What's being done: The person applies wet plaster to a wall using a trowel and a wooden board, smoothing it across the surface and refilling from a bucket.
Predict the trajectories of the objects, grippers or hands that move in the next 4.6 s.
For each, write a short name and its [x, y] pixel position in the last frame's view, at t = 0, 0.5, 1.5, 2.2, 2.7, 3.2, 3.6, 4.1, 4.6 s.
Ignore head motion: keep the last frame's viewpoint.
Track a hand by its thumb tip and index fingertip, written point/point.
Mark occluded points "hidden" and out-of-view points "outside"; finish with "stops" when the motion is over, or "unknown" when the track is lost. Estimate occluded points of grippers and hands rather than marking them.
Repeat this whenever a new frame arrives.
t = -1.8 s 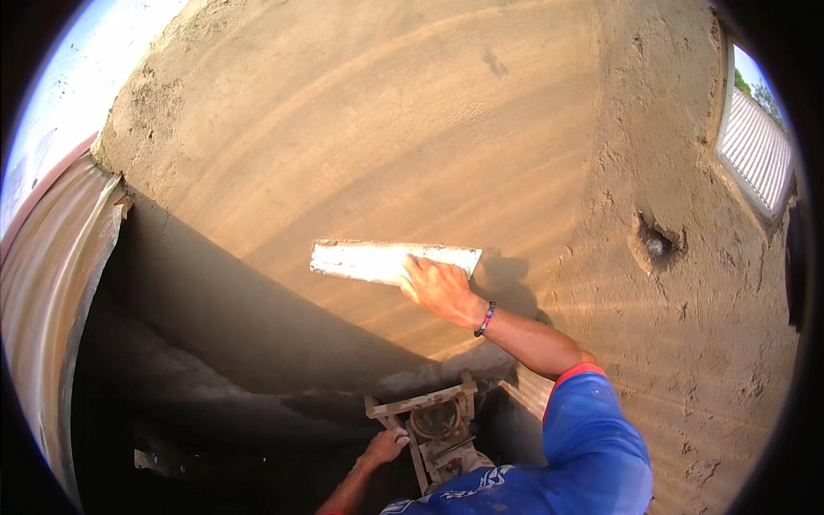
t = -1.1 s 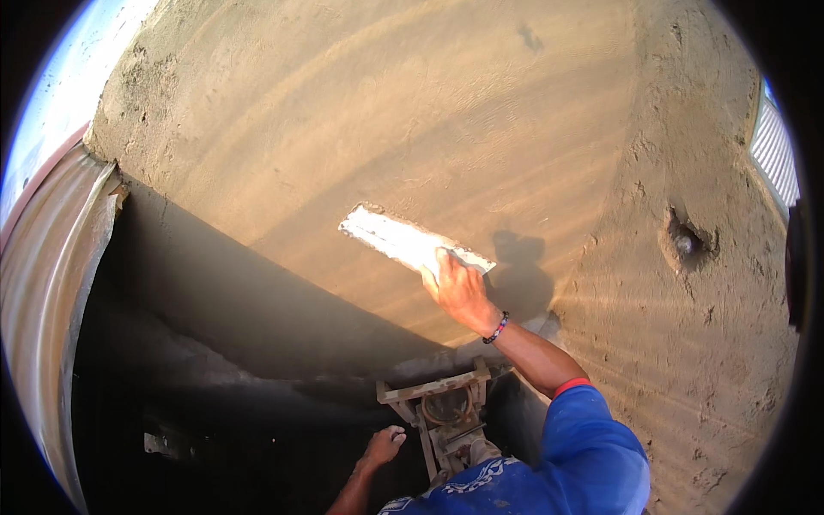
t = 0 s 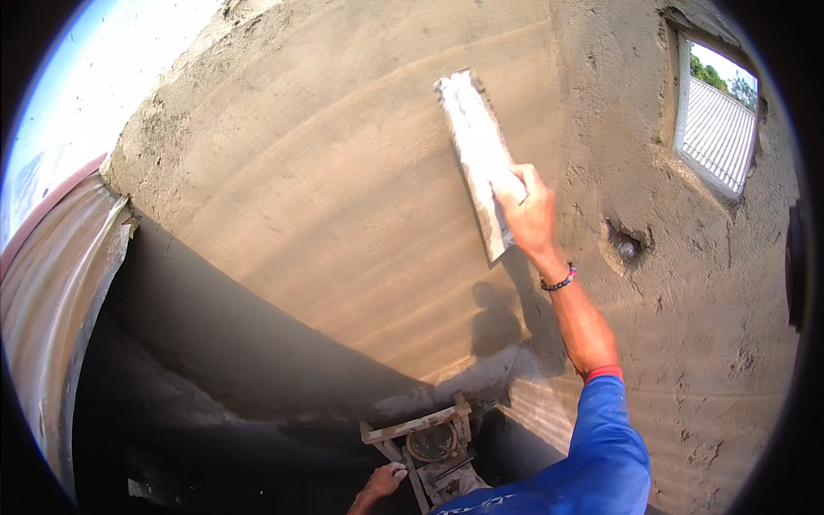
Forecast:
long rectangular plastering trowel: [482, 160] [385, 216] [413, 321] [409, 299] [456, 338] [445, 345] [509, 340] [425, 405] [435, 462]
left hand: [406, 471]/[403, 467] [401, 454]/[400, 451] [415, 456]/[414, 453] [426, 475]/[426, 472] [431, 480]/[431, 477] [421, 471]/[419, 468] [430, 463]/[429, 458] [439, 469]/[439, 468] [431, 480]/[441, 475]
right hand: [497, 185]/[508, 173] [404, 239]/[412, 216] [427, 330]/[425, 318] [429, 317]/[432, 300] [469, 360]/[476, 346] [455, 361]/[462, 351] [505, 353]/[510, 348] [428, 417]/[432, 403] [434, 462]/[430, 464]

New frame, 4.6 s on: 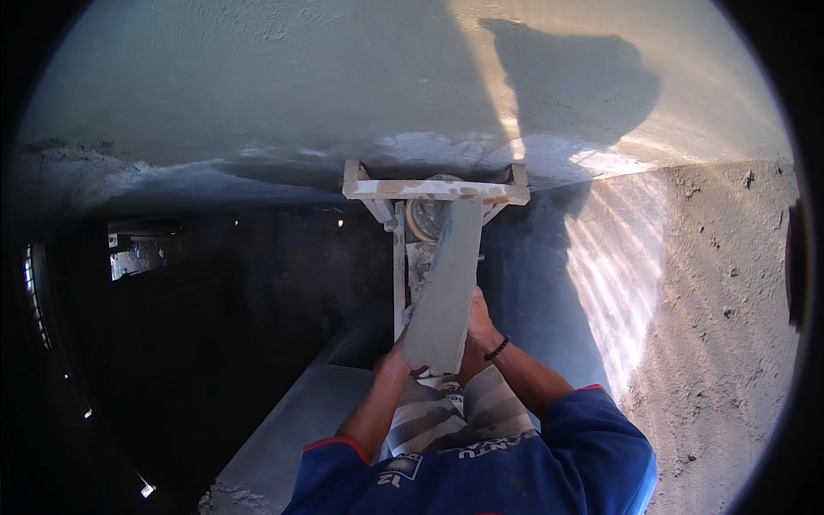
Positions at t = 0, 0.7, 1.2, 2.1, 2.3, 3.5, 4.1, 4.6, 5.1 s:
long rectangular plastering trowel: [447, 286] [408, 319] [409, 292] [421, 263] [425, 257] [443, 252] [435, 269] [476, 261] [581, 252]
small wooden-handled scooping trowel: hidden [455, 228] [469, 210] [460, 234] [459, 232] [473, 257] [460, 231] hidden hidden
left hand: [432, 315]/[447, 307] [413, 329]/[415, 319] [396, 290]/[412, 280] [409, 264]/[422, 263] [412, 259]/[423, 259] [438, 256]/[447, 253] [429, 266]/[440, 263] [471, 260]/[487, 262] [565, 231]/[574, 241]
right hand: [449, 291]/[440, 290] [456, 241]/[464, 233] [478, 224]/[477, 221] [467, 253]/[462, 245] [471, 257]/[466, 243] [481, 300]/[483, 277] [471, 255]/[469, 241] [497, 298]/[489, 290] [561, 325]/[566, 296]

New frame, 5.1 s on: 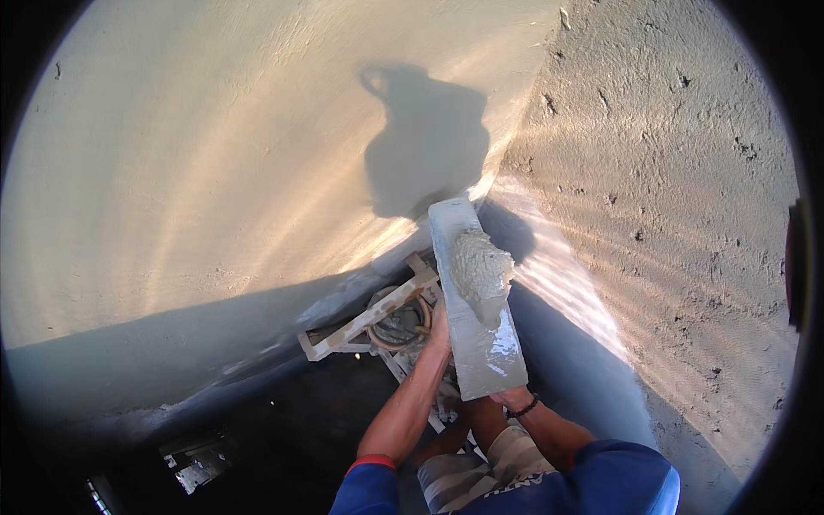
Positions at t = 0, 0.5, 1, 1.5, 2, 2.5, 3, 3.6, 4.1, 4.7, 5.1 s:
long rectangular plastering trowel: [478, 299] [494, 295] [475, 263] [446, 224] [445, 209] [439, 161] [230, 40] [417, 231] [382, 91] [414, 148] [568, 129]
left hand: [458, 290]/[475, 288] [482, 274]/[497, 276] [411, 280]/[424, 278] [366, 380]/[375, 378] [359, 388]/[369, 386] [355, 396]/[364, 393] [343, 406]/[351, 401] [351, 414]/[360, 412] [346, 418]/[355, 415] [370, 415]/[377, 409] [379, 409]/[384, 405]
right hand: [489, 369]/[483, 343] [512, 319]/[493, 312] [475, 282]/[459, 271] [461, 239]/[444, 228] [465, 222]/[442, 222] [468, 177]/[445, 186] [202, 131]/[247, 136] [435, 234]/[414, 256] [429, 113]/[383, 125] [483, 212]/[337, 164] [576, 163]/[544, 148]

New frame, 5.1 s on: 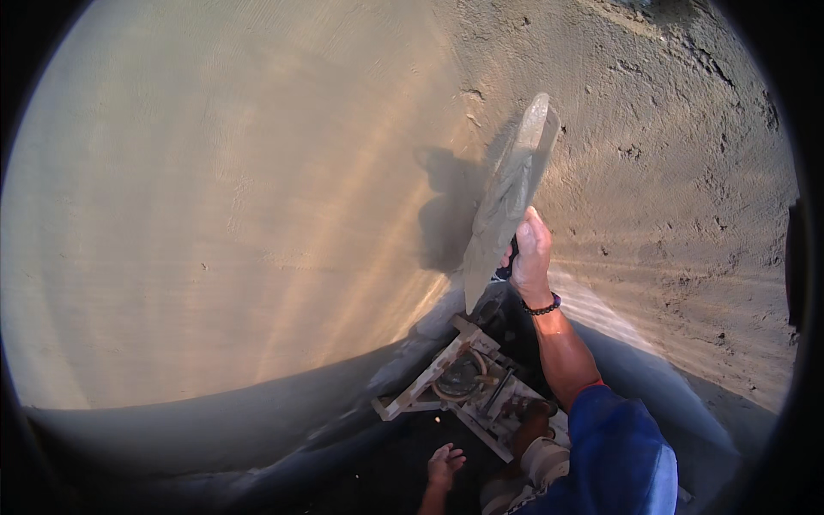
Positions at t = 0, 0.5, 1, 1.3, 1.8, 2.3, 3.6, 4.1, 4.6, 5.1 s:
long rectangular plastering trowel: [510, 200] [348, 280] [482, 199] [490, 225] [502, 271] [493, 224] [447, 290] [405, 186] [212, 124] hidden
left hand: [445, 448]/[451, 445] [452, 437]/[458, 434] [450, 437]/[454, 435] [454, 423]/[458, 420] [460, 407]/[465, 405] [457, 401]/[461, 399] [439, 435]/[446, 431] [426, 438]/[434, 431] [413, 445]/[421, 437] [418, 446]/[426, 436]
right hand: [520, 224]/[499, 219] [383, 295]/[392, 275] [496, 215]/[505, 208] [497, 240]/[503, 233] [509, 279]/[513, 276] [499, 237]/[496, 237] [464, 286]/[450, 297] [434, 186]/[415, 204] [246, 100]/[243, 144] unknown

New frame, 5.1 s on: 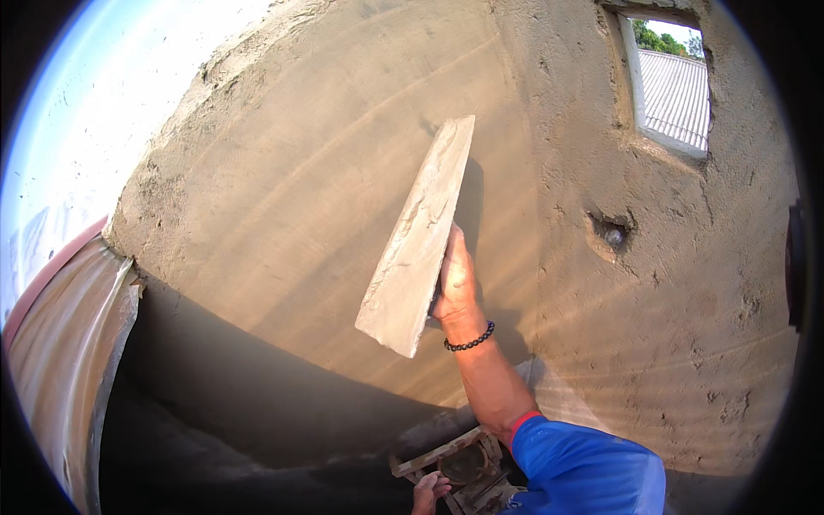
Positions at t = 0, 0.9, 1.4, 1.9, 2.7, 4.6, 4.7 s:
long rectangular plastering trowel: [417, 237] [486, 90] [530, 260] [493, 107] [455, 30] [320, 183] [386, 124]
left hand: [434, 475]/[441, 472] [428, 471]/[434, 470] [443, 468]/[449, 467] [431, 469]/[438, 468] [424, 475]/[431, 474] [422, 455]/[428, 454] [423, 453]/[429, 452]
right hand: [450, 213]/[426, 234] [497, 86]/[518, 91] [535, 271]/[545, 268] [501, 100]/[507, 119] [460, 8]/[468, 28] [346, 155]/[363, 151] [397, 111]/[415, 121]

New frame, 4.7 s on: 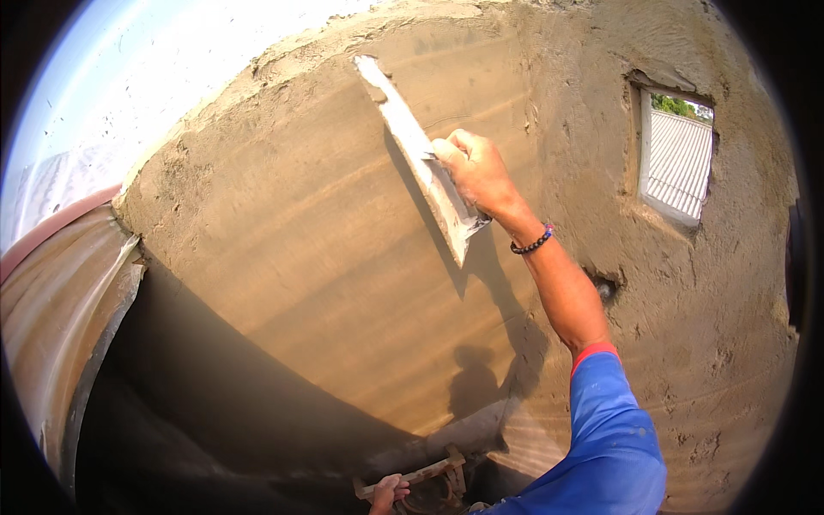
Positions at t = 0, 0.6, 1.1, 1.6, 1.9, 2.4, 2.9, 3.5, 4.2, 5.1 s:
long rectangular plastering trowel: [422, 157] [376, 158] [445, 80] [300, 288] [528, 103] [315, 272] [516, 110] [533, 273] [460, 160] [469, 102]
left hand: [394, 478]/[401, 477] [398, 487]/[405, 487] [391, 498]/[397, 499] [396, 489]/[401, 487] [385, 512]/[390, 513] [395, 472]/[401, 470] [395, 502]/[400, 505] [411, 486]/[417, 485] [395, 495]/[400, 493] [391, 499]/[396, 498]
right hand: [436, 148]/[448, 159] [409, 142]/[427, 140] [452, 57]/[461, 75] [329, 290]/[336, 265] [539, 89]/[539, 109] [334, 285]/[347, 265] [526, 95]/[537, 109] [539, 278]/[546, 281] [471, 159]/[485, 161] [466, 77]/[476, 89]

